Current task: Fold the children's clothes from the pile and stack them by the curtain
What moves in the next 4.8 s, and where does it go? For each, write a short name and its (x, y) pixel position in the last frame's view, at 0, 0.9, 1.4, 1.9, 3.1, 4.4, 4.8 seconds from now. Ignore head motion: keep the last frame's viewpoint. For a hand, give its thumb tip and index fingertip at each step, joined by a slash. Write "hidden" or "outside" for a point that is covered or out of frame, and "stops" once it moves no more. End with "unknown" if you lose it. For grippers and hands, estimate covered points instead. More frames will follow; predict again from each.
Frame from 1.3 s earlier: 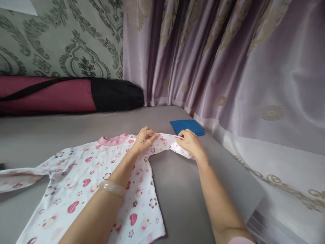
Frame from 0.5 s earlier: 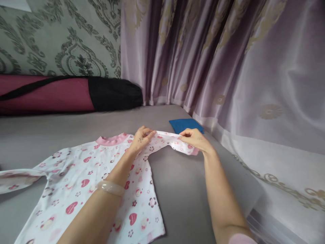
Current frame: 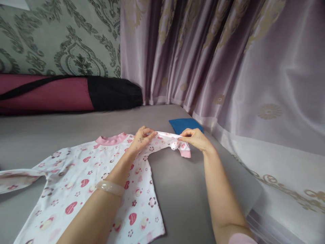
left hand: (156, 132)/(156, 135) (156, 132)/(155, 135) (154, 132)/(154, 136) (153, 131)/(154, 132) (163, 151)/(157, 136) (145, 133)/(148, 134) (139, 138)/(143, 135)
right hand: (178, 139)/(180, 139) (185, 138)/(183, 139) (188, 136)/(191, 137) (190, 134)/(191, 133) (192, 139)/(193, 138) (157, 134)/(155, 135) (152, 138)/(150, 137)

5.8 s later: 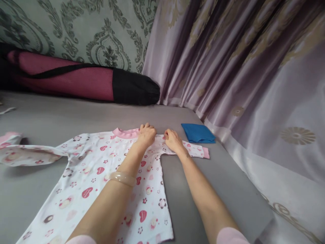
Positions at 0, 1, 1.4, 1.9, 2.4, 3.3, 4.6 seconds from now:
white and pink patterned child's shirt: (111, 176) (109, 177) (109, 177) (108, 176) (109, 175) (109, 175) (121, 170)
left hand: (153, 133)/(155, 136) (149, 132)/(152, 131) (156, 136)/(157, 138) (165, 141)/(165, 138) (166, 144)/(166, 136) (156, 111)/(169, 114) outside
right hand: (166, 135)/(164, 136) (166, 135)/(165, 135) (162, 134)/(161, 135) (169, 146)/(168, 139) (192, 151)/(198, 146) (141, 211)/(143, 185) outside

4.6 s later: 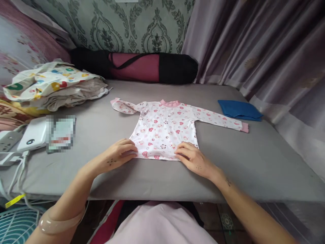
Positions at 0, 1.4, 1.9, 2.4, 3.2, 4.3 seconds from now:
white and pink patterned child's shirt: (165, 130) (175, 133) (172, 134) (173, 134) (170, 136) (176, 136)
left hand: (136, 153)/(139, 154) (120, 105)/(119, 98) (88, 83)/(93, 87) (95, 102)/(92, 103) (102, 103)/(94, 103) (93, 102)/(92, 102)
right hand: (178, 155)/(174, 158) (148, 107)/(145, 103) (147, 106)/(145, 103) (143, 109)/(145, 103) (141, 106)/(141, 104) (98, 108)/(102, 102)

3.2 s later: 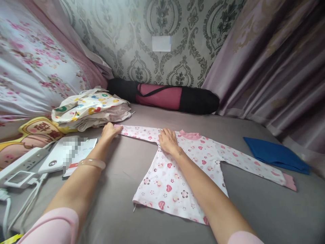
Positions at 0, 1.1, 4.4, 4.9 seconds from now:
white and pink patterned child's shirt: (184, 169) (186, 169) hidden (201, 176)
left hand: (123, 127)/(116, 126) (116, 125)/(115, 125) (216, 156)/(215, 146) (220, 161)/(216, 145)
right hand: (160, 136)/(160, 133) (119, 132)/(124, 126) unknown

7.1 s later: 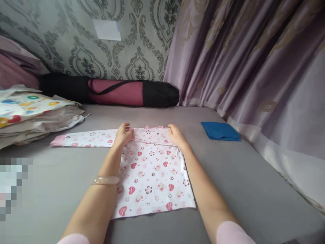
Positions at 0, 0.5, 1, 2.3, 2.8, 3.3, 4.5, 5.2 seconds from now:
white and pink patterned child's shirt: (151, 167) (151, 167) (150, 167) (150, 167) (150, 167) (153, 163) (144, 168) (148, 170)
left hand: (132, 130)/(130, 125) (149, 136)/(145, 127) (145, 134)/(137, 128) (104, 120)/(108, 116) (46, 123)/(58, 118) (74, 142)/(68, 140) (65, 110)/(55, 106) (139, 111)/(138, 110)
right hand: (169, 129)/(167, 125) (152, 141)/(156, 132) (163, 137)/(171, 131) (198, 224)/(187, 200) unknown

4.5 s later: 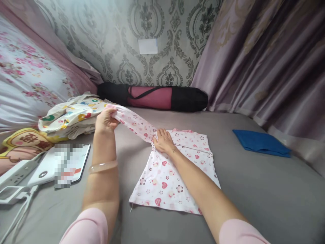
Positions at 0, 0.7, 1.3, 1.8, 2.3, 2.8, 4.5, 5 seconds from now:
left hand: (117, 111)/(112, 108) (174, 114)/(172, 114) (161, 135)/(159, 125) (161, 139)/(159, 129) (166, 137)/(168, 128) (171, 137)/(165, 131) unknown
right hand: (154, 137)/(157, 130) (185, 132)/(180, 132) (193, 137)/(193, 136) (199, 142)/(198, 141) (195, 139)/(193, 133) (182, 144)/(183, 137) (190, 138)/(194, 132) (171, 140)/(172, 132)

